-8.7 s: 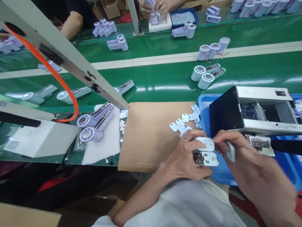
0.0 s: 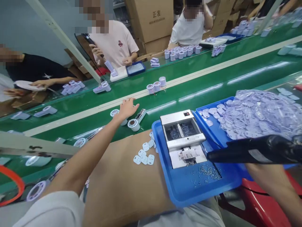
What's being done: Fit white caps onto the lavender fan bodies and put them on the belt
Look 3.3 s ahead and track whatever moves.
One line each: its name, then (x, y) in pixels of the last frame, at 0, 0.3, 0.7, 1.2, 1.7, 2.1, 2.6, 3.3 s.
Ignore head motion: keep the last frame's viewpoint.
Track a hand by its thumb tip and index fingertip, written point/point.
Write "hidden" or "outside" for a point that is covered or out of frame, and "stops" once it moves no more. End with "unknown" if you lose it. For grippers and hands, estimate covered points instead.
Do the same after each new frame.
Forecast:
second pair of pale fan bodies: hidden hidden (98, 119) (103, 135) (119, 161) (158, 193) (163, 207) (164, 197)
white cap: hidden hidden hidden (149, 151) (151, 180) (155, 178) (159, 192) (164, 182)
white cap: hidden hidden hidden hidden hidden (163, 177) (163, 187) (168, 187)
left hand: (142, 106)/(138, 102) (146, 117)/(143, 111) (111, 120)/(107, 114) (112, 131)/(109, 127) (134, 165)/(115, 144) (174, 206)/(146, 178) (184, 218)/(147, 190) (178, 204)/(156, 193)

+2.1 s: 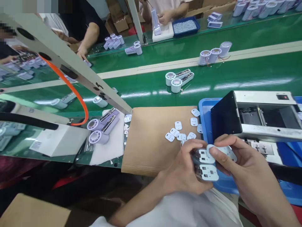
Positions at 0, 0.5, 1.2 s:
second pair of pale fan bodies: (205, 165) (213, 179) (212, 171)
white cap: (215, 151) (214, 166) (214, 158)
white cap: (229, 153) (229, 163) (239, 166)
left hand: (214, 181)/(202, 147) (227, 196)/(207, 159) (223, 182)/(211, 165)
right hand: (202, 149)/(212, 151) (199, 164)/(217, 162) (229, 167)/(242, 162)

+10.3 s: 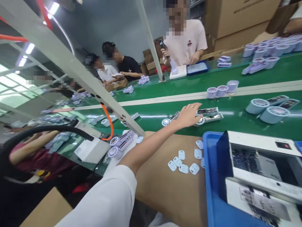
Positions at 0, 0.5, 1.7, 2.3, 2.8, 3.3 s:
third pair of pale fan bodies: hidden hidden (180, 121) (167, 121) (193, 192) (197, 200)
left hand: (200, 116)/(199, 107) (157, 114)/(154, 110) (186, 116)/(182, 112) (173, 125)/(169, 107) (201, 213)/(192, 171) (212, 218)/(192, 184)

